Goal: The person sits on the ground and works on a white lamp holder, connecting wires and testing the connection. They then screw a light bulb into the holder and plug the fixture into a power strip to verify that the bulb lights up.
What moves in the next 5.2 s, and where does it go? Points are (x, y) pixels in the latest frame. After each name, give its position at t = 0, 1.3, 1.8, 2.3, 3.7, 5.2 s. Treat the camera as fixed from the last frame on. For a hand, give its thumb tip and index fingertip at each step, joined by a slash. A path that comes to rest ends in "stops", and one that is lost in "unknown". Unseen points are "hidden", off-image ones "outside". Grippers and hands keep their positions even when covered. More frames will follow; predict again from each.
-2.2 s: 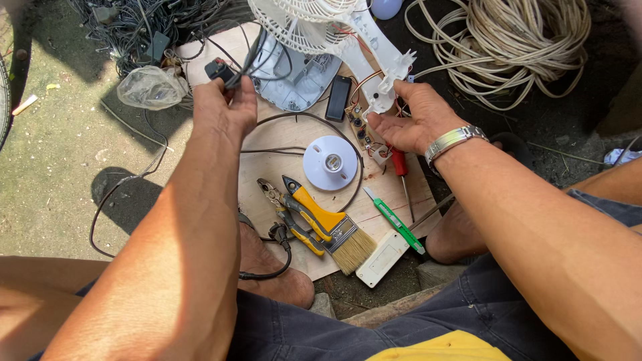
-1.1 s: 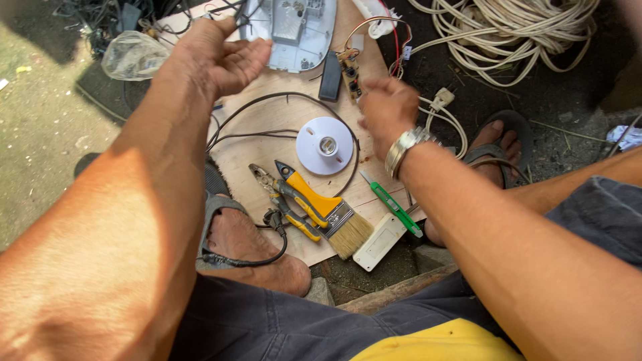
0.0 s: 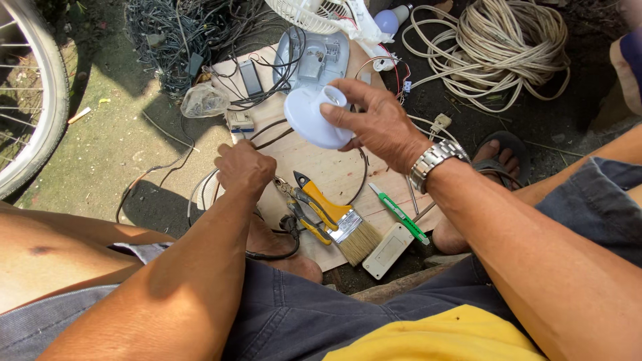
white lamp holder: (319, 115) (436, 29) (417, 78) (434, 144) (494, 91) (492, 100)
dark power cord with black plug: (289, 225) (276, 196) (272, 197) (277, 176) (277, 176) hidden
small beige and blue box: (240, 121) (266, 54) (291, 102) (283, 115) stops
left hand: (263, 163)/(252, 151) (216, 95)/(224, 98) (275, 128)/(279, 129) (408, 177)/(407, 152) (497, 112)/(446, 87) (423, 69)/(421, 96)
right hand: (326, 111)/(328, 90) outside (406, 77)/(417, 48) (428, 124)/(434, 120) (558, 51)/(504, 64) (569, 77)/(460, 91)

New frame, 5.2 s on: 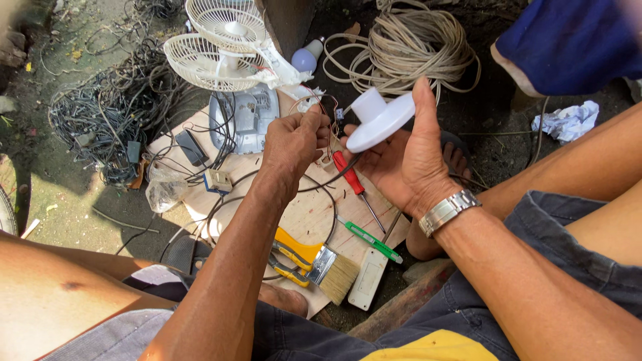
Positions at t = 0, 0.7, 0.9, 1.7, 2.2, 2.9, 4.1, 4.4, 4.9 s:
white lamp holder: (381, 120) (418, 42) (443, 10) outside outside outside (380, 112) (375, 112) (382, 97)
left hand: (318, 106)/(329, 126) outside outside outside outside outside (290, 76)/(282, 86) (284, 80)/(280, 87) outside/(310, 54)
right hand: (433, 84)/(359, 113) outside outside outside outside outside (434, 53)/(376, 80) (432, 50)/(370, 80) (452, 25)/(373, 63)

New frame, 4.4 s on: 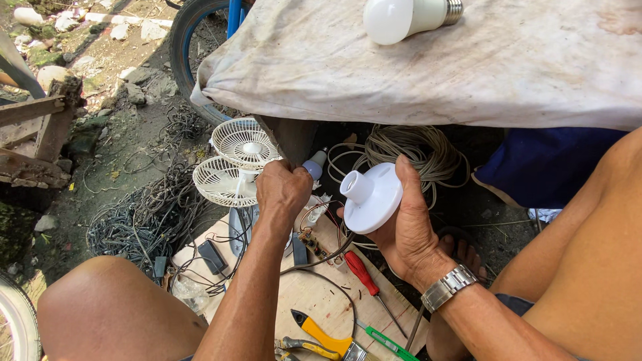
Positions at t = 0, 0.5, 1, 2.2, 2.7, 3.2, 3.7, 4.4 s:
white lamp holder: (371, 198) (374, 189) (443, 84) (311, 272) (300, 260) (289, 262) (257, 253) (268, 258)
dark power cord with black plug: hidden hidden hidden hidden (281, 355) (281, 359) (277, 343) (280, 339)
red-handled screwdriver: (363, 275) (363, 275) (363, 275) (351, 231) (330, 237) (312, 205) (302, 197) (313, 209)
yellow-handled pliers: (304, 348) (304, 348) (304, 348) (304, 348) (304, 348) (304, 348) (304, 348) (281, 335)
small circuit board with wires: (313, 244) (313, 244) (313, 244) (313, 244) (313, 244) (289, 189) stops
black rectangular battery pack: (299, 251) (299, 251) (299, 251) (299, 251) (299, 251) (278, 204) (276, 193) (276, 193)
left hand: (300, 169)/(297, 173) (319, 120)/(319, 158) (360, 118)/(387, 149) (287, 291)/(295, 299) (286, 287)/(295, 295) (278, 287)/(290, 295) (257, 282)/(269, 282) (260, 285)/(273, 288)
right hand: (407, 157)/(366, 171) (417, 145)/(367, 162) (592, 43)/(434, 18) (346, 248)/(361, 239) (323, 248)/(336, 221) (321, 213)/(328, 206) (305, 211)/(313, 188) (332, 333)/(339, 312)

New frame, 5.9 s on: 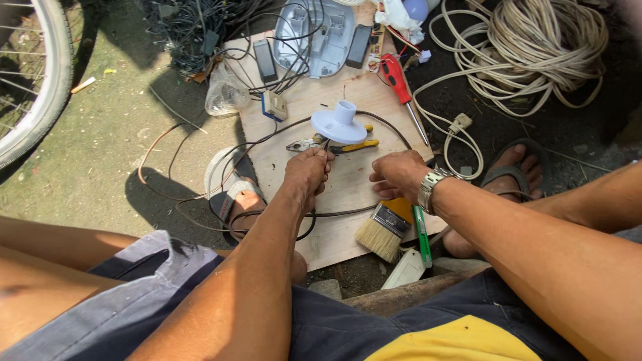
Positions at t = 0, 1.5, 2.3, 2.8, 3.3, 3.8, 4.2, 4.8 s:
white lamp holder: (339, 124) (337, 144) (354, 131) stops
dark power cord with black plug: (309, 215) (327, 214) (301, 194) (309, 195) (301, 236) (309, 251) (312, 266) (317, 189)
left hand: (324, 153)/(332, 160) (319, 176)/(311, 174) (285, 145)/(287, 167) (283, 169)/(283, 173) (277, 168)/(277, 171) (312, 225)/(307, 227) (322, 259)/(298, 263) (300, 189)/(304, 201)
right hand: (375, 168)/(374, 169) (345, 181)/(346, 187) (334, 210)/(335, 198) (323, 227)/(329, 221) (345, 220)/(347, 211) (362, 229)/(361, 222) (367, 249)/(373, 242) (366, 240)/(372, 231)

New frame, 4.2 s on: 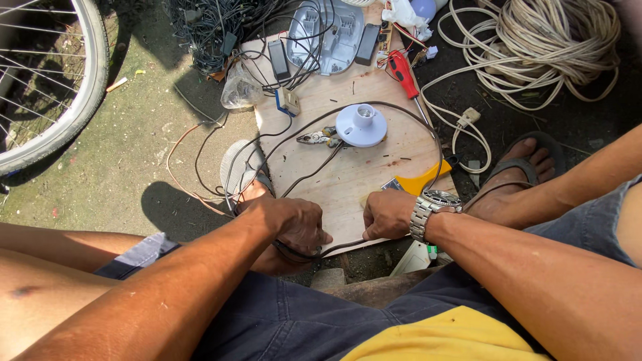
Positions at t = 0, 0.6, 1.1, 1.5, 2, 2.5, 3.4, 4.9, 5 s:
dark power cord with black plug: (313, 253) (319, 176) (278, 107) (368, 108) (401, 101) (426, 75) (455, 32) (381, 112) (380, 108)
bluish-white light bulb: (425, 7) (425, 7) (425, 7) (425, 7) (425, 7) (425, 7) (435, 1) (335, 75) (326, 75)
left hand: (322, 246)/(299, 249) (303, 175)/(306, 187) (283, 124)/(283, 137) (369, 141)/(365, 149) (388, 79)/(373, 93) (427, 15)/(423, 16) (428, 11)/outside (347, 74)/(321, 57) (341, 72)/(313, 59)
right hand: (367, 239)/(373, 232) (367, 230)/(374, 222) (401, 96)/(403, 104) (376, 115)/(366, 131) (400, 116)/(391, 120) (425, 83)/(422, 96) (454, 39)/(444, 55) (368, 111)/(365, 132) (363, 106)/(365, 129)

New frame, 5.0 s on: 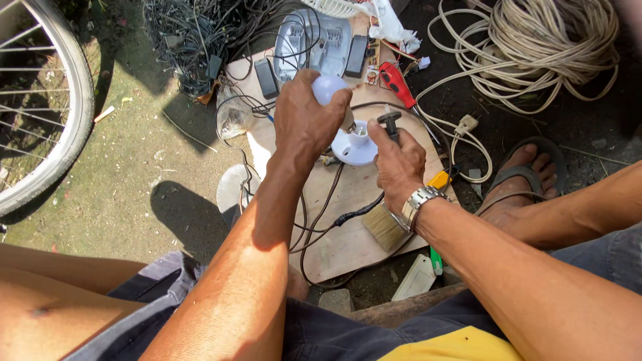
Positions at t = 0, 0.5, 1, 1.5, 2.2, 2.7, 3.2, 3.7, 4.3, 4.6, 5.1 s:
white lamp holder: (355, 143) (355, 143) (355, 143) (355, 143) (355, 143) (355, 143) (355, 143) (360, 136) (361, 136) (358, 139) (357, 128)
dark power cord with black plug: (389, 121) (389, 118) (398, 116) (390, 123) (385, 122) (397, 129) (415, 141) (401, 136) (401, 135) (401, 138) (399, 123)
bluish-white light bulb: (332, 95) (323, 102) (337, 116) (345, 124) (338, 117) (334, 95) (346, 92) (358, 90) (363, 86) (370, 90) (360, 77)
left hand: (346, 91)/(317, 79) (321, 79)/(306, 103) (313, 101)/(316, 95) (329, 102)/(328, 100) (346, 108)/(325, 95) (346, 92)/(319, 70) (361, 99)/(338, 63) (366, 109)/(351, 67) (378, 98)/(351, 67) (360, 104)/(379, 68) (374, 84)/(369, 60)
right hand: (372, 121)/(375, 143) (380, 121)/(374, 136) (384, 113)/(374, 128) (377, 122)/(370, 133) (372, 129)/(368, 135) (379, 140)/(378, 137) (404, 141)/(379, 157) (375, 143)/(381, 153) (372, 146)/(378, 147) (373, 148)/(379, 149) (375, 138)/(381, 136)

